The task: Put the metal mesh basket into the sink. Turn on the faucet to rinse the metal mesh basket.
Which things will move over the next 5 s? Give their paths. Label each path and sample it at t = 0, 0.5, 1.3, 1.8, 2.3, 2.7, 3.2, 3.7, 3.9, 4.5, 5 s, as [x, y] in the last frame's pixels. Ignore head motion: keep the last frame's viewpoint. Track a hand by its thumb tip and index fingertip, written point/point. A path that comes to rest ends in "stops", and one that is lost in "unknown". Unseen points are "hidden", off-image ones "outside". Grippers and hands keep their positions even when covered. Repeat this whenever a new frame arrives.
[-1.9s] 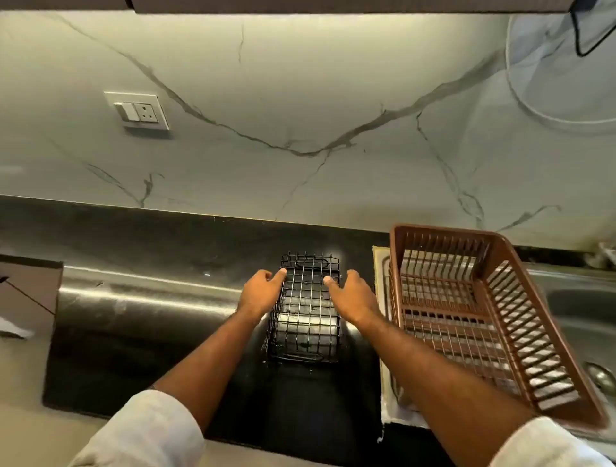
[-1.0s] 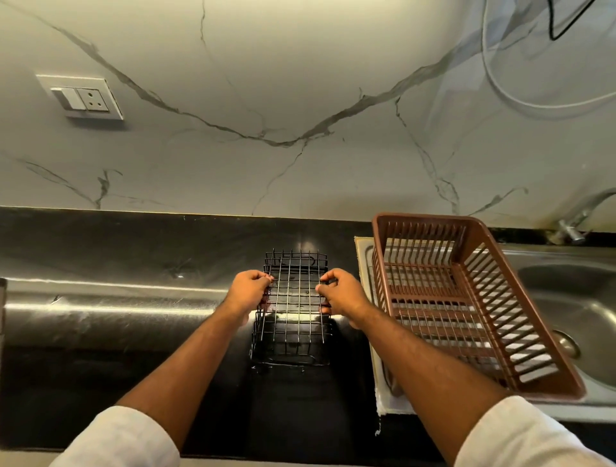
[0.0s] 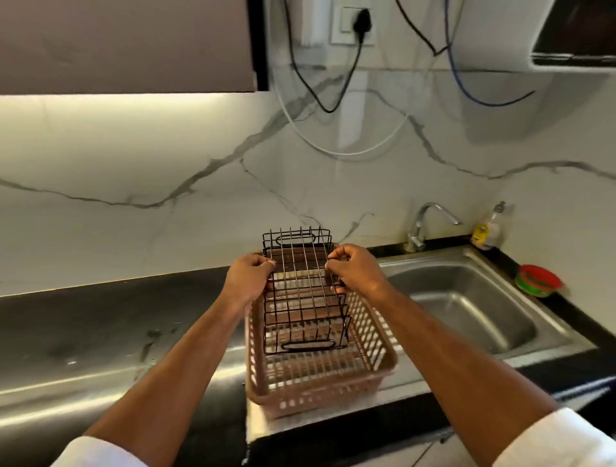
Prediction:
black metal mesh basket: [303, 292] [422, 289] [465, 288] [451, 308] [447, 316] stops
left hand: [271, 262]/[275, 270] [389, 266]/[391, 269] [437, 278]/[439, 281] [430, 297]/[429, 302] [428, 309]/[432, 309] [427, 309]/[429, 312] [423, 305]/[420, 311] [432, 233]/[421, 237] [429, 237]/[426, 241] [411, 242]/[413, 250] [421, 276]/[428, 281]
right hand: [327, 262]/[330, 259] [436, 260]/[439, 261] [474, 271]/[476, 271] [459, 297]/[458, 293] [457, 309]/[454, 305] [456, 310]/[454, 306] [455, 309]/[453, 304] [440, 262]/[438, 262] [436, 261]/[433, 262] [430, 264]/[426, 267] [429, 275]/[425, 275]

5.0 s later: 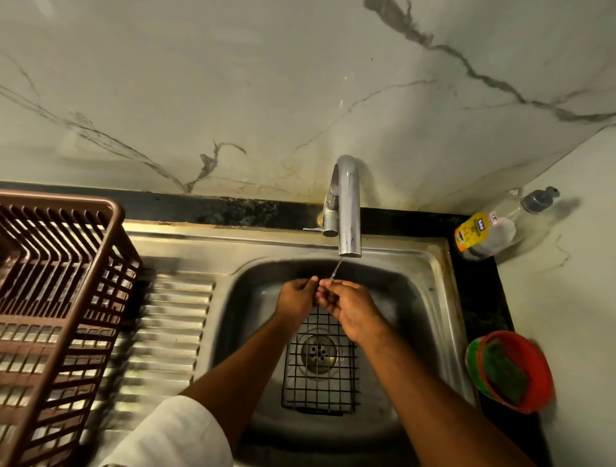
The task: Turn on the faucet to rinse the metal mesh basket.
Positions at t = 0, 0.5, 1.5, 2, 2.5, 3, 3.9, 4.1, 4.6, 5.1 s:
black metal mesh basket: [321, 356] [321, 355] [331, 353] [321, 360] [309, 327] [316, 334] [352, 321] [350, 313] [361, 325] [366, 305]
left hand: [315, 279]/[325, 289] [326, 287]/[328, 292] [342, 280]/[346, 275] [334, 253]/[341, 273] [328, 269]/[318, 294] [330, 265]/[321, 280] [364, 249]/[349, 252] [363, 232]/[341, 237] [374, 245]/[364, 258] [367, 307]/[346, 253]
right hand: [324, 284]/[318, 283] [341, 309]/[353, 305] [341, 300]/[344, 297] [337, 307]/[336, 292] [348, 280]/[354, 251] [331, 277]/[331, 298] [391, 271]/[372, 281] [397, 272]/[381, 280] [381, 261]/[362, 276] [394, 248]/[374, 263]

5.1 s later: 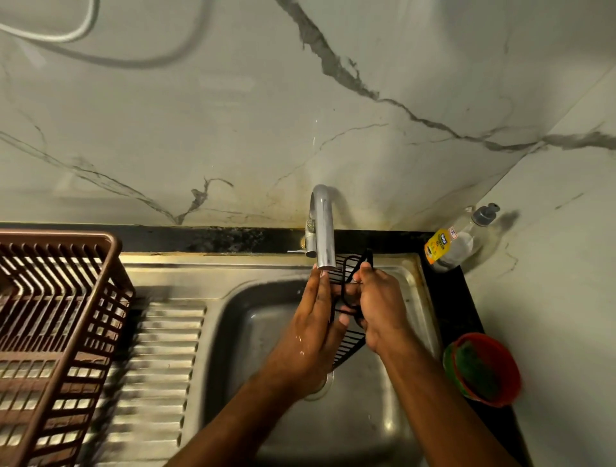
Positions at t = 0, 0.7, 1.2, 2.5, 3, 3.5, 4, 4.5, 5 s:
black metal mesh basket: [345, 313] [332, 324] [332, 324] [339, 365] [332, 354] [322, 331] [322, 321] [317, 325] [326, 327]
left hand: [345, 314]/[324, 268] [337, 254]/[339, 262] [329, 288]/[322, 264] [339, 304]/[354, 301] [326, 281]/[328, 307] [302, 280]/[311, 293] [300, 263]/[302, 274] [288, 275]/[298, 284] [324, 270]/[334, 285]
right hand: [366, 262]/[351, 276] [360, 287]/[343, 306] [358, 279]/[340, 297] [366, 283]/[328, 304] [324, 271]/[327, 315] [307, 267]/[319, 293] [340, 261]/[351, 290] [294, 264]/[309, 287] [342, 242]/[342, 281]

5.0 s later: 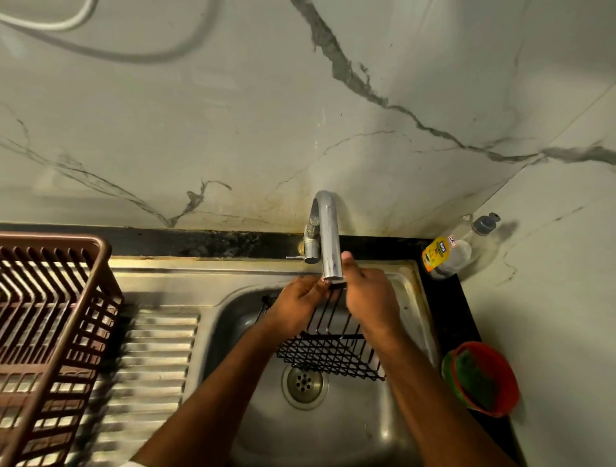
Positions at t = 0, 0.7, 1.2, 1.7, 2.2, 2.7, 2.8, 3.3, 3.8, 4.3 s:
black metal mesh basket: [327, 337] [339, 336] [338, 336] [348, 339] [351, 353] [348, 343] [346, 346] [347, 352] [356, 346] [349, 346]
left hand: [326, 278]/[336, 294] [340, 273]/[353, 279] [366, 270]/[369, 283] [314, 275]/[322, 285] [350, 279]/[338, 273] [327, 266]/[332, 274] [323, 268]/[326, 272] [358, 269]/[359, 291] [351, 272]/[353, 296] [339, 280]/[351, 276]
right hand: [345, 250]/[344, 290] [386, 251]/[373, 297] [377, 247]/[359, 288] [411, 260]/[397, 300] [380, 313]/[377, 331] [374, 290]/[371, 323] [372, 293]/[372, 325] [369, 266]/[345, 292] [365, 254]/[345, 281] [365, 264]/[346, 303]

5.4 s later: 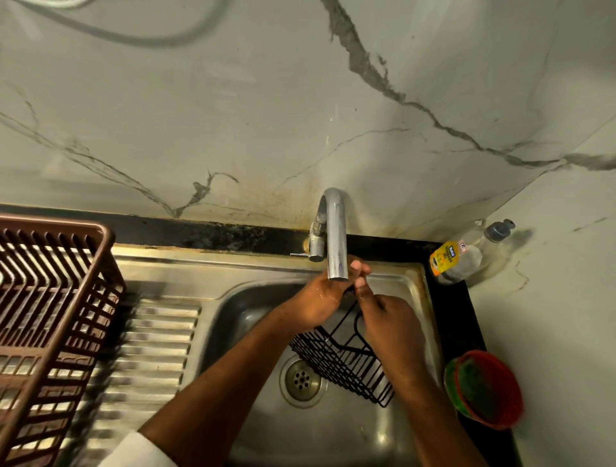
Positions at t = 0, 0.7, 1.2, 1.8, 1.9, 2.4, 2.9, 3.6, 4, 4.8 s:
black metal mesh basket: [346, 347] [342, 342] [356, 338] [350, 343] [357, 354] [355, 348] [364, 344] [339, 368] [324, 362] [345, 335]
left hand: [356, 267]/[366, 276] [363, 271]/[375, 280] [306, 271]/[307, 288] [353, 263]/[347, 261] [370, 275]/[363, 282] [311, 273]/[327, 288] [335, 268]/[337, 260] [370, 331]/[357, 277] [354, 259]/[344, 258] [340, 312]/[339, 267]
right hand: [362, 277]/[366, 324] [378, 270]/[366, 305] [429, 279]/[419, 304] [399, 303]/[384, 324] [373, 291]/[370, 320] [369, 285]/[377, 322] [368, 290]/[377, 322] [396, 302]/[367, 325] [385, 298]/[362, 334] [408, 297]/[372, 307]

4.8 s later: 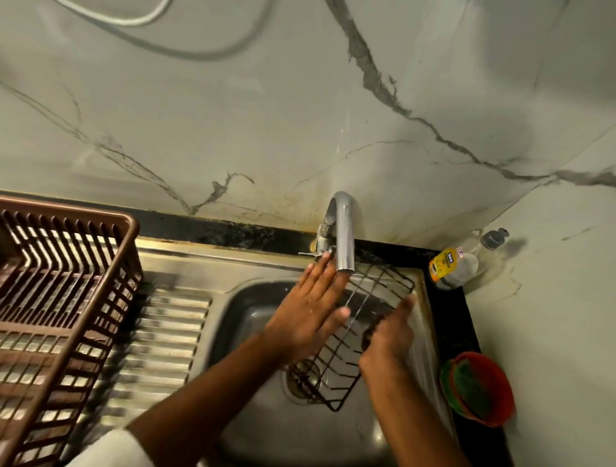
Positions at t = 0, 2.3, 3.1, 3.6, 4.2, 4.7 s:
black metal mesh basket: [348, 329] [341, 302] [337, 302] [331, 298] [308, 289] [295, 285]
right hand: [408, 295]/[374, 305] [287, 314]/[310, 299] [296, 320]/[312, 303] [283, 308]/[286, 292] [290, 392]/[299, 329] [312, 360]/[292, 316]

